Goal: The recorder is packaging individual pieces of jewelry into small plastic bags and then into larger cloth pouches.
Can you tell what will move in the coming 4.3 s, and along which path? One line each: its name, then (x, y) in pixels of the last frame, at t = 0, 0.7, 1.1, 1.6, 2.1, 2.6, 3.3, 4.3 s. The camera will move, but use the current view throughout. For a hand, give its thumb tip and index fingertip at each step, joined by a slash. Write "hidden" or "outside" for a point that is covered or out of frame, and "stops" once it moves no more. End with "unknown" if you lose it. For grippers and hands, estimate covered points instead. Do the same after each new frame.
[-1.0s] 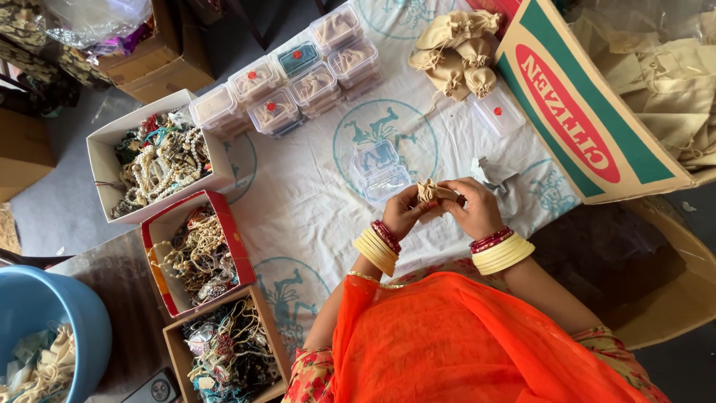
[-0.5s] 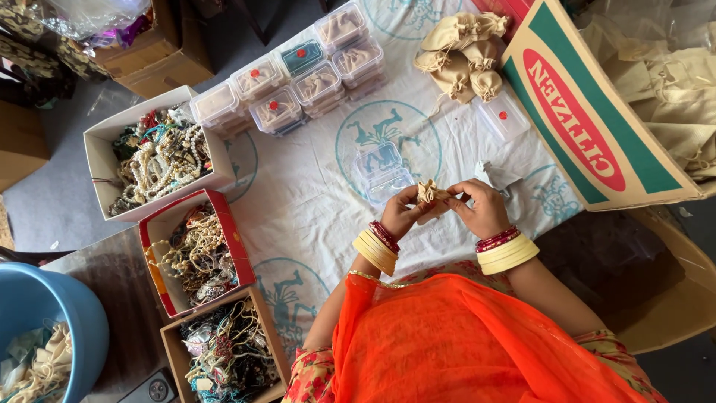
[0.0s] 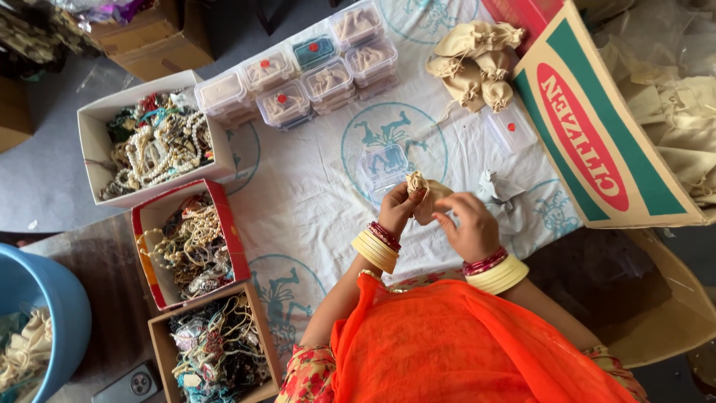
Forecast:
small beige drawstring pouch: (426, 197) (413, 182) (408, 198) (404, 197) (409, 201) (414, 203) stops
clear plastic box with hinged lid: (387, 175) (387, 175) (387, 175) (387, 175) (397, 188) (401, 191) (402, 196) (410, 208)
left hand: (420, 191)/(424, 187) (412, 204)/(407, 189) (405, 215)/(399, 206) (415, 209)/(410, 195) (416, 210)/(405, 196) (407, 210)/(404, 199) (408, 212)/(387, 192) (417, 231)/(410, 212)
right hand: (435, 214)/(440, 202) (431, 191)/(424, 179) (423, 214)/(424, 199) (417, 195)/(419, 188) (425, 200)/(410, 190) (426, 205)/(412, 195) (421, 199)/(438, 142) (437, 221)/(425, 203)

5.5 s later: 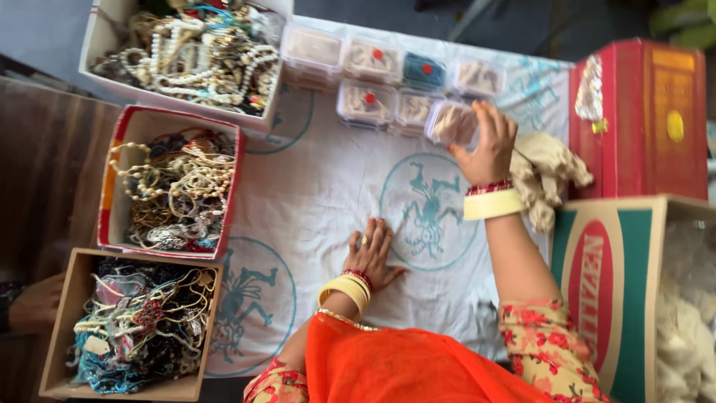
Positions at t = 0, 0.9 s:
small beige drawstring pouch: (453, 123) (427, 71)
clear plastic box with hinged lid: (452, 123) (427, 71)
right hand: (448, 150)/(473, 109) (431, 96)/(444, 44)

